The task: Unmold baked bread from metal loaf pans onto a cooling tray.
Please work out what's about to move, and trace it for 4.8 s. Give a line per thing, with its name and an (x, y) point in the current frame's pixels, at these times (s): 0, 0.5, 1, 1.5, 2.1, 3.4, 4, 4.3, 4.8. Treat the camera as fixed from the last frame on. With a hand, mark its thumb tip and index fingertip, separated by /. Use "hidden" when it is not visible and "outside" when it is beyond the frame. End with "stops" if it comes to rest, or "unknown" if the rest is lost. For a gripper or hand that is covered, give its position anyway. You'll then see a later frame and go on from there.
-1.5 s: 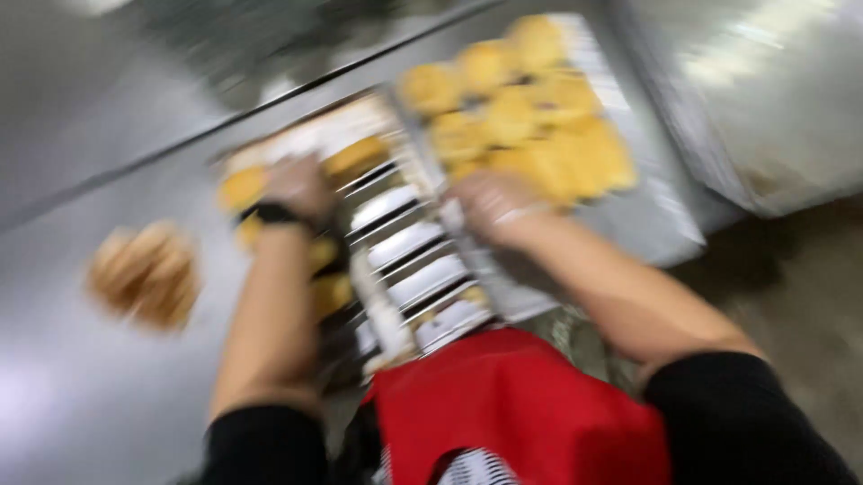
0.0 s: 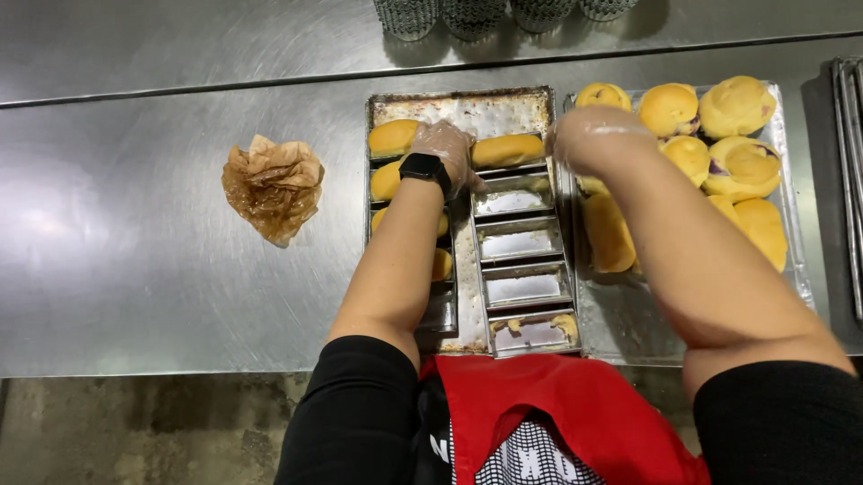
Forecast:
metal spoon: hidden hidden hidden hidden hidden (484, 137) (466, 171) (458, 186) (463, 143)
left hand: (484, 192)/(468, 150) (481, 191)/(468, 153) (482, 191)/(471, 152) (481, 190)/(468, 153) (483, 193)/(469, 154) (479, 227)/(465, 210) (480, 232)/(467, 220) (482, 226)/(472, 205) (483, 237)/(472, 226)
right hand: (556, 153)/(542, 152) (543, 151)/(543, 153) (575, 139)/(574, 140) (571, 137)/(571, 140) (576, 147)/(574, 147) (519, 119)/(516, 119) (474, 149)/(477, 143) (465, 149)/(469, 143) (481, 109)/(492, 110)

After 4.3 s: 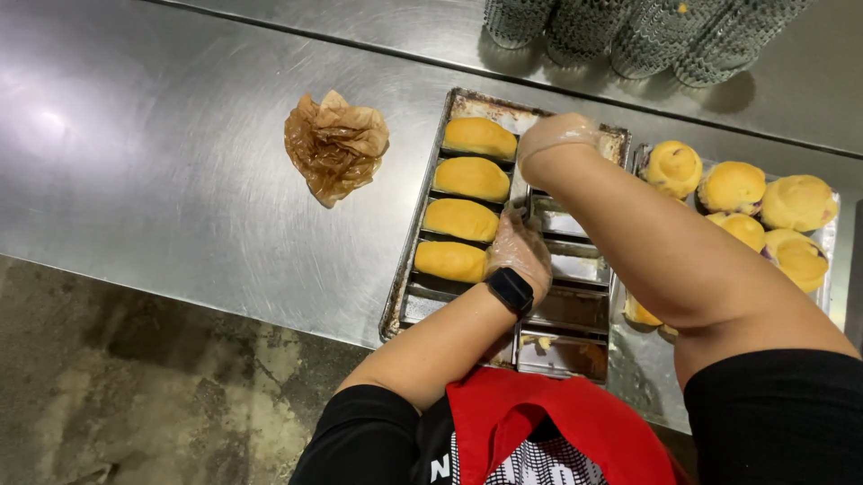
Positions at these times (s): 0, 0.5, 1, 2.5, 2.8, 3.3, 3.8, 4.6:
metal spoon: (529, 202) (551, 163) (561, 147) (657, 170) (679, 186) (826, 383) (834, 362) (845, 333)
oblong golden bread loaf: (575, 181) (575, 181) (575, 181) (593, 188) (604, 153) (666, 317) (727, 392) outside
left hand: (533, 247)/(527, 224) (533, 258)/(523, 244) (534, 262)/(524, 242) (581, 188)/(582, 178) (596, 170)/(595, 154) (665, 305)/(664, 280) (696, 427)/(708, 353) (652, 333)/(674, 283)
right hand: (550, 168)/(552, 165) (582, 136)/(589, 140) (599, 134)/(600, 130) (695, 191)/(679, 184) (711, 217)/(707, 209) (819, 383)/(817, 372) (696, 396)/(716, 398) (817, 358)/(857, 334)

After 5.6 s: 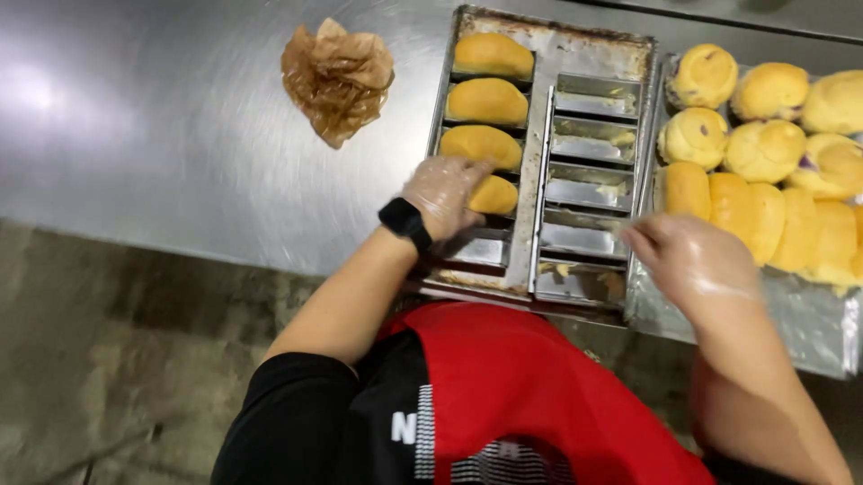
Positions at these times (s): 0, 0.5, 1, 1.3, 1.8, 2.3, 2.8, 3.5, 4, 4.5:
metal spoon: (660, 216) (513, 206) (533, 217) (542, 223) (561, 172) (472, 157) (481, 176) (466, 173) (533, 177) (468, 223)
five-slot metal loaf pan: (480, 160) (480, 160) (480, 160) (480, 160) (480, 160) (486, 167) (490, 175) stops
left hand: (478, 218)/(491, 161) (475, 229)/(481, 181) (476, 225)/(486, 182) (480, 219)/(486, 173) (466, 224)/(470, 173) (457, 224)/(473, 193) (470, 242)/(485, 210) (450, 221)/(450, 172) stops
right hand: (630, 236)/(642, 233) (556, 202)/(547, 198) (526, 213)/(536, 209) (568, 242)/(577, 236) (606, 195)/(591, 181) (499, 148)/(501, 153) (533, 172)/(509, 171) (505, 170)/(496, 176) (557, 180)/(575, 183) (543, 247)/(497, 228)

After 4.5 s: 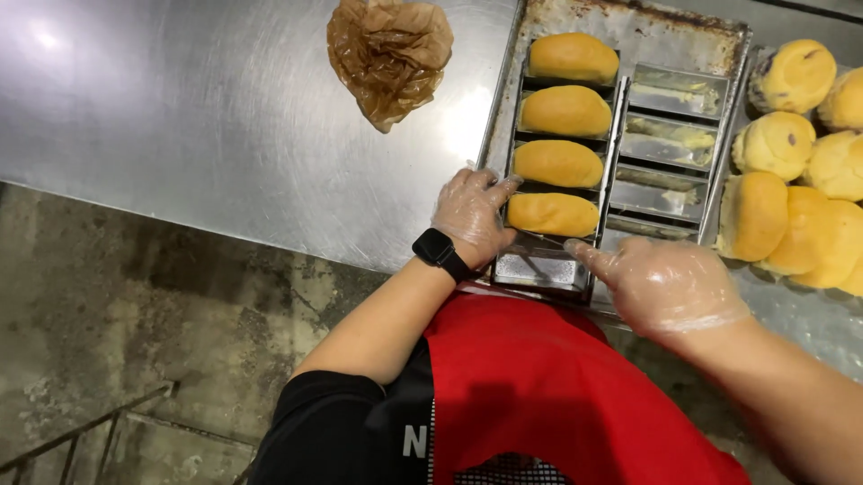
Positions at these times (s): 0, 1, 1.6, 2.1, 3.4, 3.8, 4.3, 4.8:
metal spoon: (546, 240) (568, 238) (589, 244) (646, 211) (655, 252) (675, 193) (627, 152) (612, 159)
oblong golden bread loaf: (553, 214) (553, 214) (557, 210) (575, 218) hidden (727, 299) stops
left hand: (508, 230)/(516, 179) (495, 225)/(510, 177) (513, 228)/(527, 185) (557, 227)/(577, 190) (547, 202)/(558, 124) (554, 193)/(570, 125) (538, 196)/(564, 151) (535, 189)/(569, 148)
right hand: (628, 272)/(572, 244) (614, 253)/(620, 246) (670, 276)/(638, 249) (669, 247)/(677, 238) (701, 262)/(745, 235) (681, 236)/(680, 227) (667, 159)/(645, 153) (644, 158)/(641, 160)

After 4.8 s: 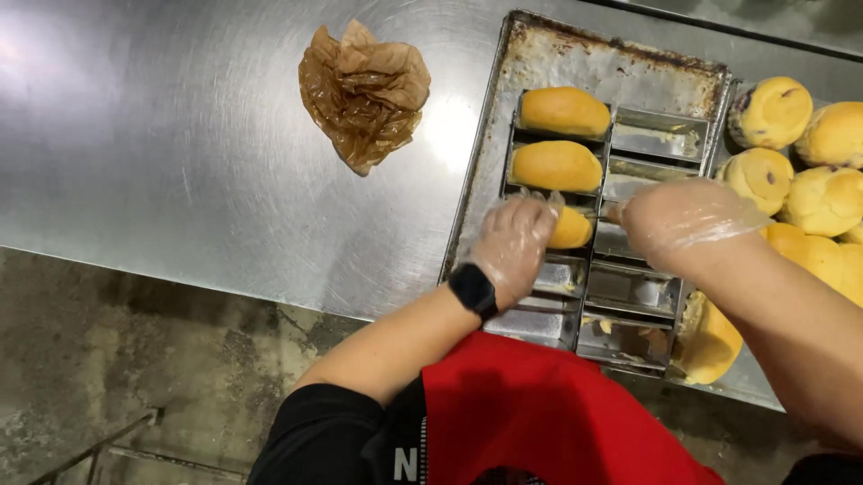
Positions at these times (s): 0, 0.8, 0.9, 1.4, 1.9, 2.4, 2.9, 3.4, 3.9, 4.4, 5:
metal spoon: (596, 217) (607, 216) (609, 216) (615, 215) (553, 234) hidden hidden hidden (583, 233) (551, 219) (615, 293)
oblong golden bread loaf: (561, 225) (561, 225) (561, 225) (561, 225) (561, 225) (561, 225) (563, 211) (575, 212) (573, 201) (573, 195) (656, 275)
left hand: (520, 241)/(553, 200) (536, 257)/(555, 226) (534, 255)/(558, 219) (538, 242)/(565, 197) (546, 220)/(560, 179) (541, 212)/(553, 180) (531, 212)/(545, 184) (546, 229)/(553, 188) (545, 209)/(556, 170) (553, 203)/(558, 155) (617, 263)/(684, 231)
right hand: (629, 218)/(626, 216) (586, 218)/(593, 211) (620, 219)/(618, 216) (657, 236)/(643, 229) (612, 267)/(588, 249) (577, 251)/(562, 239) (601, 257)/(598, 257) (631, 258)/(641, 254) (635, 266)/(604, 239) (583, 268)/(563, 235) (623, 311)/(663, 269)

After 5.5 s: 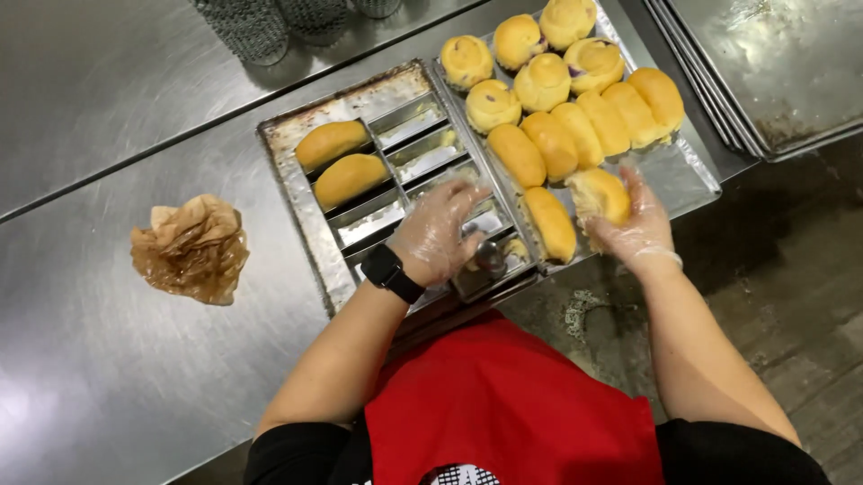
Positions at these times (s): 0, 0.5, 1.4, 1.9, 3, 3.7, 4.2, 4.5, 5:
metal spoon: (485, 251) (485, 251) (434, 244) (391, 150) hidden hidden hidden hidden hidden
oblong golden bread loaf: (600, 198) (570, 198) (564, 216) (564, 216) (564, 216) (564, 216) (564, 216) hidden hidden
left hand: (482, 235)/(493, 184) (370, 209)/(363, 177) (350, 200)/(322, 152) (347, 209)/(335, 170) (338, 214)/(324, 183) (324, 221)/(288, 213) (328, 221)/(287, 213) (329, 222)/(292, 215) (320, 214)/(298, 202)
right hand: (575, 225)/(606, 165) (572, 216)/(589, 172) (445, 251)/(444, 242) (404, 147)/(406, 143) (342, 148)/(358, 142) (272, 170)/(295, 162) (280, 165)/(299, 163) (294, 199)/(300, 200) (285, 219)/(290, 212)

